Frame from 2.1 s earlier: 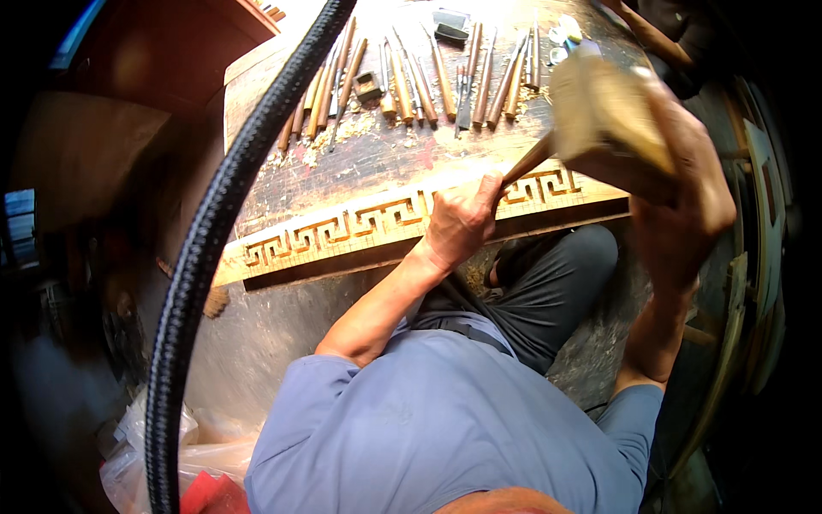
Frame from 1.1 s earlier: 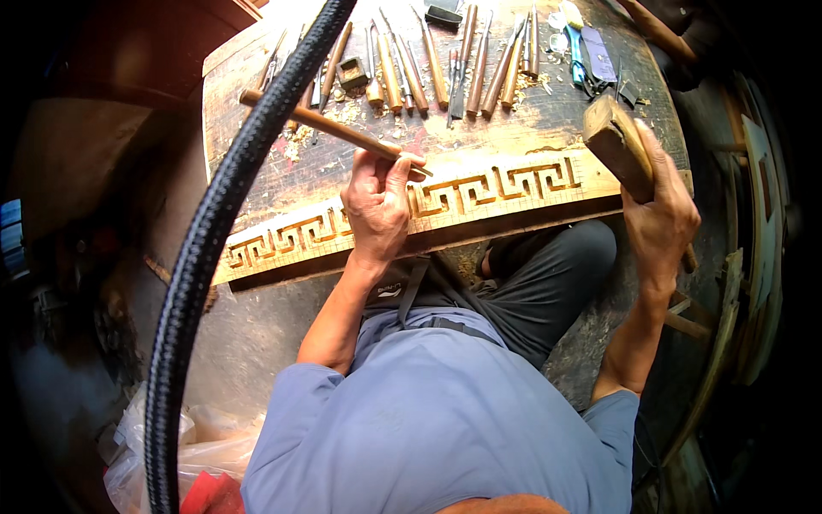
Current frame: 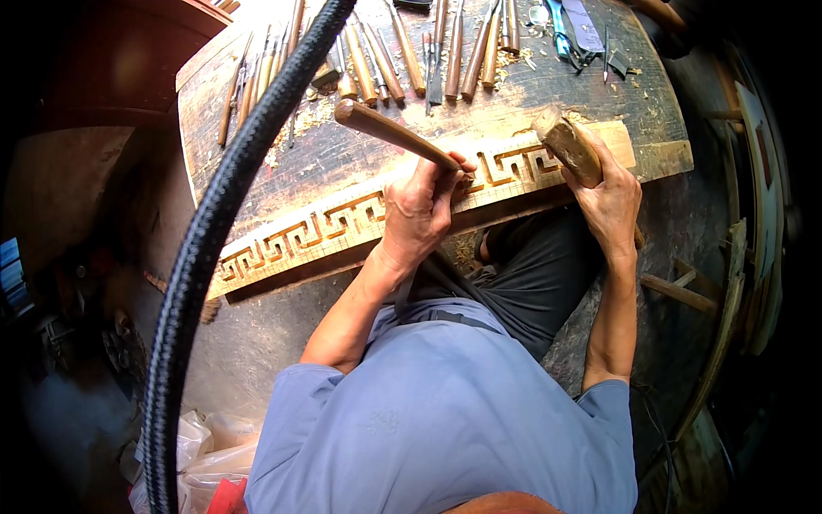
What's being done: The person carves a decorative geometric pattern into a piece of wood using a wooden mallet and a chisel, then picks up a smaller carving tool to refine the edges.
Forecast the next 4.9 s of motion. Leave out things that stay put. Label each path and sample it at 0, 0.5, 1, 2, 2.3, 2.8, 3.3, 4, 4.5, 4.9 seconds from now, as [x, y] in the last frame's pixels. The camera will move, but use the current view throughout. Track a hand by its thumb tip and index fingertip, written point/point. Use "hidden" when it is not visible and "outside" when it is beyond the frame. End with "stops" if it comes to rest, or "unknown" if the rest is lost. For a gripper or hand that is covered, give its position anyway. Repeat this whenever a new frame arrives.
wooden mallet: [573, 152] [598, 133] [648, 133] [629, 189] [606, 215] [585, 210] [572, 112] [462, 119] [424, 133] [292, 203]
long wooden-handled chisel: [405, 139] [466, 137] [508, 166] [550, 221] [539, 283] [294, 253] [276, 263] [284, 256] [286, 254] [299, 247]
left hand: [452, 168]/[460, 155] [459, 182]/[469, 163] [471, 188]/[482, 162] [493, 191]/[491, 184] [493, 249]/[498, 242] [378, 246]/[368, 238] [339, 239]/[332, 236] [348, 240]/[340, 235] [353, 239]/[341, 235] [356, 238]/[344, 234]
right hand: [568, 171]/[580, 127] [590, 158]/[619, 99] [630, 151]/[673, 78] [624, 204]/[642, 163] [600, 220]/[621, 192] [587, 211]/[603, 185] [538, 140]/[565, 113] [451, 163]/[473, 90] [431, 175]/[434, 94] [328, 205]/[231, 161]

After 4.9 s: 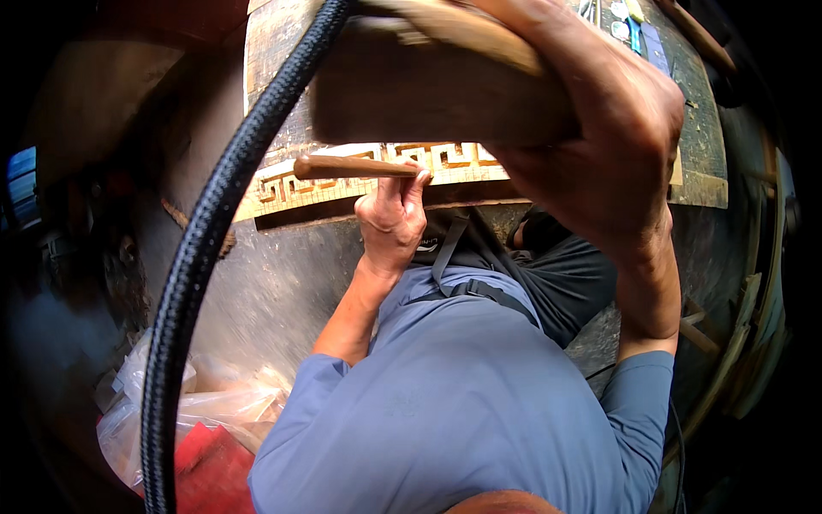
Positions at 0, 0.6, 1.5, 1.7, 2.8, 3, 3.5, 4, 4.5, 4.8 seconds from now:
wooden mallet: [450, 80] [413, 106] [443, 102] [436, 106] [341, 41] [363, 40] [447, 78] [438, 92] stops
long wooden-handled chisel: [363, 168] [405, 165] [321, 175] [314, 175] [364, 163] [364, 169] [309, 182] [362, 166] [365, 163] [366, 159]
left hand: [424, 173]/[415, 166] [427, 172]/[419, 163] [414, 172]/[405, 164] [413, 172]/[404, 164] [420, 172]/[412, 163] [420, 174]/[412, 164] [387, 166]/[379, 160] [407, 172]/[400, 162] stops
right hand: [467, 103]/[423, 9] [391, 86]/[309, 21] [446, 115]/[398, 51] [439, 115]/[388, 52] [389, 59]/[327, 3] [381, 69]/[357, 15] [482, 89]/outside [477, 94]/[449, 5] [479, 89]/[457, 9] [475, 82]/[461, 26]

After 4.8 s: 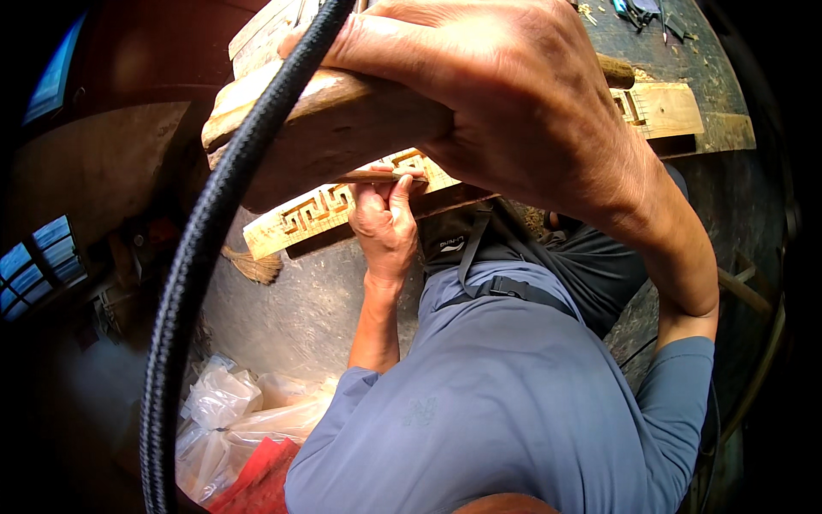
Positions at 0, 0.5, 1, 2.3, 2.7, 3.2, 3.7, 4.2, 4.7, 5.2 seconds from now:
wooden mallet: [344, 123] [322, 110] [315, 113] [342, 141] [420, 78] [416, 78] [448, 64] [412, 77] [403, 82] [358, 64]
long wooden-handled chisel: [360, 177] [358, 162] [358, 161] hidden [317, 181] [334, 186] [341, 184] [345, 170] [345, 166] [375, 139]
left hand: [404, 177]/[392, 168] [405, 170]/[393, 163] [409, 173]/[397, 162] [409, 190]/[408, 173] [395, 167]/[380, 163] [410, 179]/[393, 175] [408, 174]/[380, 165] [413, 171]/[386, 167] [414, 170]/[389, 167] [425, 167]/[405, 158]
right hand: [383, 94]/[343, 43] [362, 57]/[348, 15] [365, 60]/[354, 26] [350, 123]/[308, 92] [466, 71]/[379, 14] [455, 80]/[397, 15] [465, 73]/[430, 13] [450, 85]/[382, 10] [451, 88]/[370, 13] [435, 37]/outside

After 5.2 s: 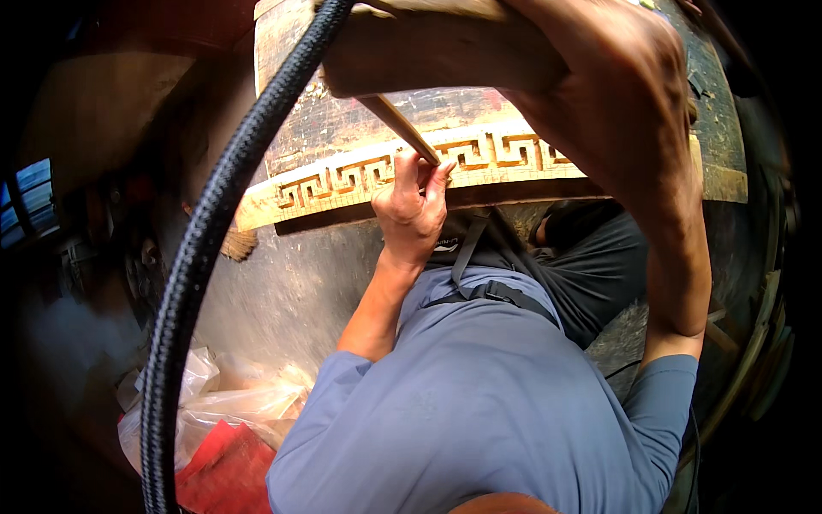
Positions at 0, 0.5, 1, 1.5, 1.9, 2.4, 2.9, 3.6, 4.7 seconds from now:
wooden mallet: [450, 45] [431, 48] [461, 67] [458, 80] [436, 79] [360, 11] [460, 82] [649, 170] [643, 177]
long wooden-handled chisel: [401, 126] [414, 132] [392, 155] [398, 156] [415, 153] [393, 125] [433, 153] outside [346, 160]
left hand: [444, 163]/[427, 151] [445, 166]/[430, 156] [439, 170]/[426, 162] [432, 161]/[413, 158] [443, 163]/[426, 159] [444, 163]/[430, 158] [449, 167]/[436, 155] [401, 3]/outside [413, 170]/[394, 153]
right hand: [523, 46]/outside [487, 29]/outside [486, 72]/outside [478, 58]/[434, 4] [477, 13]/outside [491, 4]/outside [503, 79]/[437, 13] [654, 184]/[667, 152] [654, 184]/[663, 156]

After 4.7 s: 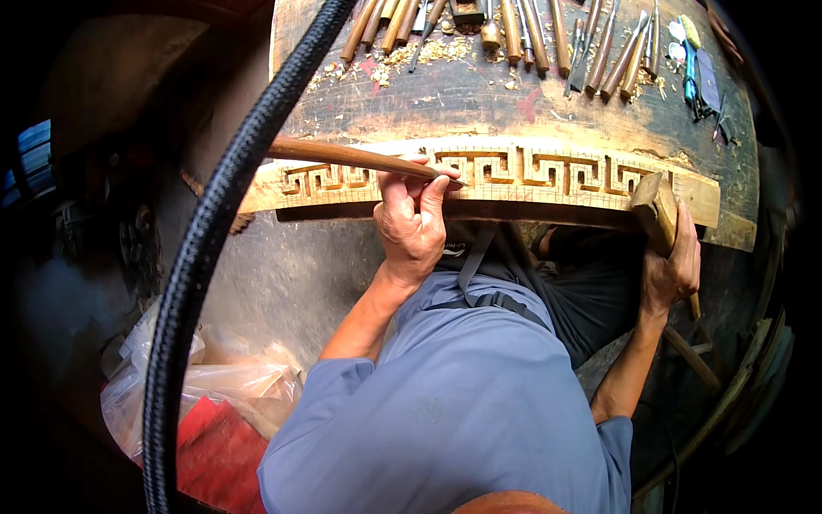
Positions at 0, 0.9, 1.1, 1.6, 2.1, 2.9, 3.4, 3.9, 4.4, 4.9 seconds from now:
wooden mallet: [658, 215] [658, 214] [657, 214] [656, 213] [665, 184] [508, 152] [536, 113] [498, 154] [483, 185] [487, 148]
long wooden-handled chisel: [370, 159] [369, 169] [370, 168] [371, 166] [419, 181] [358, 155] [324, 142] [349, 150] [376, 160] [403, 171]
left hand: [439, 178]/[422, 159] [449, 184]/[434, 166] [447, 185]/[432, 167] [446, 184]/[435, 167] [454, 187]/[457, 172] [458, 182]/[460, 168] [430, 168]/[418, 154] [433, 174]/[425, 167] [444, 184]/[444, 170] [451, 187]/[450, 168]
right hand: [666, 223]/[681, 200] [668, 228]/[682, 200] [668, 227]/[682, 200] [669, 225]/[682, 198] [662, 196]/[695, 163] [541, 153]/[515, 26] [547, 138]/outside [525, 138]/[534, 13] [530, 130]/[537, 22] [557, 93]/outside

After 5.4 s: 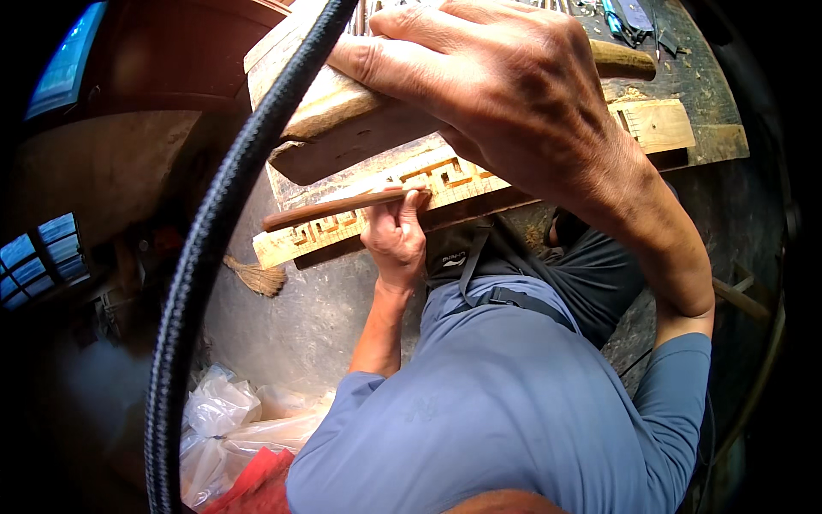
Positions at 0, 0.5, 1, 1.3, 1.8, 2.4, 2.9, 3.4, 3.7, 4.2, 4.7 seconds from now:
wooden mallet: [379, 116] [373, 135] [373, 142] [317, 104] [335, 118] [357, 142] [315, 120] [384, 106] [369, 119] [364, 140] [321, 200]
long wooden-handled chisel: [347, 204] [381, 191] [392, 188] [371, 166] [373, 183] [376, 195] [381, 179] [344, 194] [350, 197] [367, 199] hidden
left hand: [410, 194]/[402, 189] [414, 195]/[406, 186] [413, 192]/[408, 184] [415, 187]/[409, 176] [418, 196]/[414, 182] [418, 207]/[409, 189] [409, 188]/[399, 179] [416, 194]/[402, 189] [420, 198]/[403, 188] [421, 197]/[407, 187] [423, 205]/[418, 194]
right hand: [400, 65]/[359, 25] [403, 102]/[366, 56] [382, 95]/[355, 51] [363, 55]/[364, 37] [365, 74]/[351, 46] [366, 118]/[299, 77] [388, 97]/[319, 48] [407, 99]/[347, 41] [388, 108]/[341, 32] [394, 117]/[331, 66] [385, 138]/[294, 101]

